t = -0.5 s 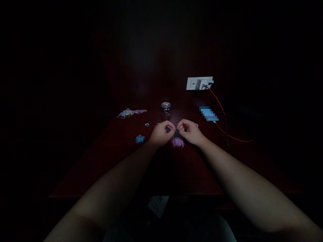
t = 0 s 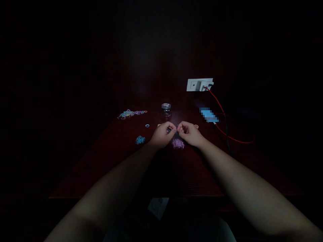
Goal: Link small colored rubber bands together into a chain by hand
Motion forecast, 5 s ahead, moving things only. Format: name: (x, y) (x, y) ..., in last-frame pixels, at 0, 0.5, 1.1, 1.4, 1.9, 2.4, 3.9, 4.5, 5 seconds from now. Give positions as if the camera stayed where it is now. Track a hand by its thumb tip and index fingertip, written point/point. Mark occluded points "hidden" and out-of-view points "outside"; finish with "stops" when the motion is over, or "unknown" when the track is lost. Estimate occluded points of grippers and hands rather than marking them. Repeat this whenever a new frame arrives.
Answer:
left hand: (176, 130)/(176, 130) (175, 129)/(176, 129) (175, 129)/(176, 129) (176, 129)/(176, 129) (176, 130)/(176, 130) (176, 130)/(176, 130) (159, 140)/(158, 140) (126, 132)/(123, 129) (131, 123)/(126, 120)

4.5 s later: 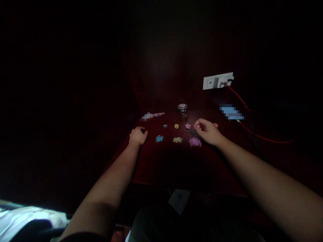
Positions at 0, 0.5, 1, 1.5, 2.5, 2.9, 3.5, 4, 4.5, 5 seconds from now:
small purple rubber band: hidden hidden hidden (144, 123) (162, 119) (186, 127) (190, 128) stops
left hand: (147, 131)/(145, 129) (151, 123)/(147, 121) (146, 124)/(143, 120) (146, 125)/(145, 123) (160, 118)/(161, 119) (186, 127)/(187, 127) (188, 128)/(190, 126) (189, 128)/(191, 126) stops

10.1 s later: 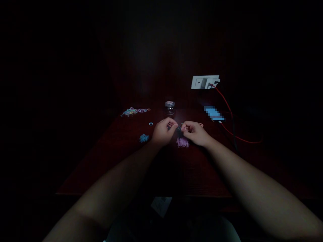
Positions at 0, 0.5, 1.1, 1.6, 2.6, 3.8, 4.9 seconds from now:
left hand: (176, 125)/(176, 126) (179, 129)/(178, 130) (180, 132)/(179, 130) (178, 134)/(182, 127) (180, 131)/(180, 129) (175, 125)/(175, 126) (179, 131)/(179, 131)
right hand: (182, 134)/(183, 133) (182, 134)/(183, 134) (181, 132)/(182, 132) (181, 131)/(183, 132) (182, 132)/(182, 129) (185, 125)/(186, 126) (181, 131)/(181, 131)

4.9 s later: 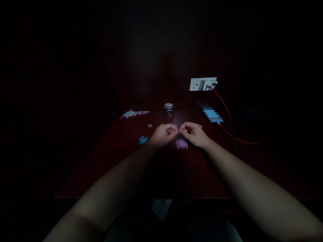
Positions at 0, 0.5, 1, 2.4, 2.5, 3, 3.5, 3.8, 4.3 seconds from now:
small rubber band chain: (179, 130) (179, 132) (182, 137) (184, 135) (184, 136) (183, 134) (185, 132) (182, 132) (182, 130)
left hand: (178, 132)/(178, 131) (179, 136)/(178, 137) (175, 135)/(177, 138) (177, 138)/(179, 139) (177, 138)/(180, 140) (178, 137)/(180, 138) (149, 121)/(151, 119) (134, 123)/(130, 121) (134, 121)/(129, 119)
right hand: (179, 132)/(180, 132) (179, 131)/(181, 132) (183, 139)/(184, 140) (185, 136)/(187, 139) (185, 136)/(187, 139) (185, 135)/(187, 138) (186, 133)/(188, 136) stops

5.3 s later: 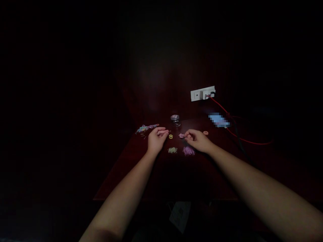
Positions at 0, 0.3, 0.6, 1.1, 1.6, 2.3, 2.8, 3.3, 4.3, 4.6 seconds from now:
small colored rubber band: (168, 132) (184, 135) (184, 137) stops
left hand: (167, 133)/(165, 130) (185, 137)/(183, 133) (184, 139)/(183, 134) (182, 138)/(182, 135) (181, 138)/(182, 135) (182, 139)/(182, 135) stops

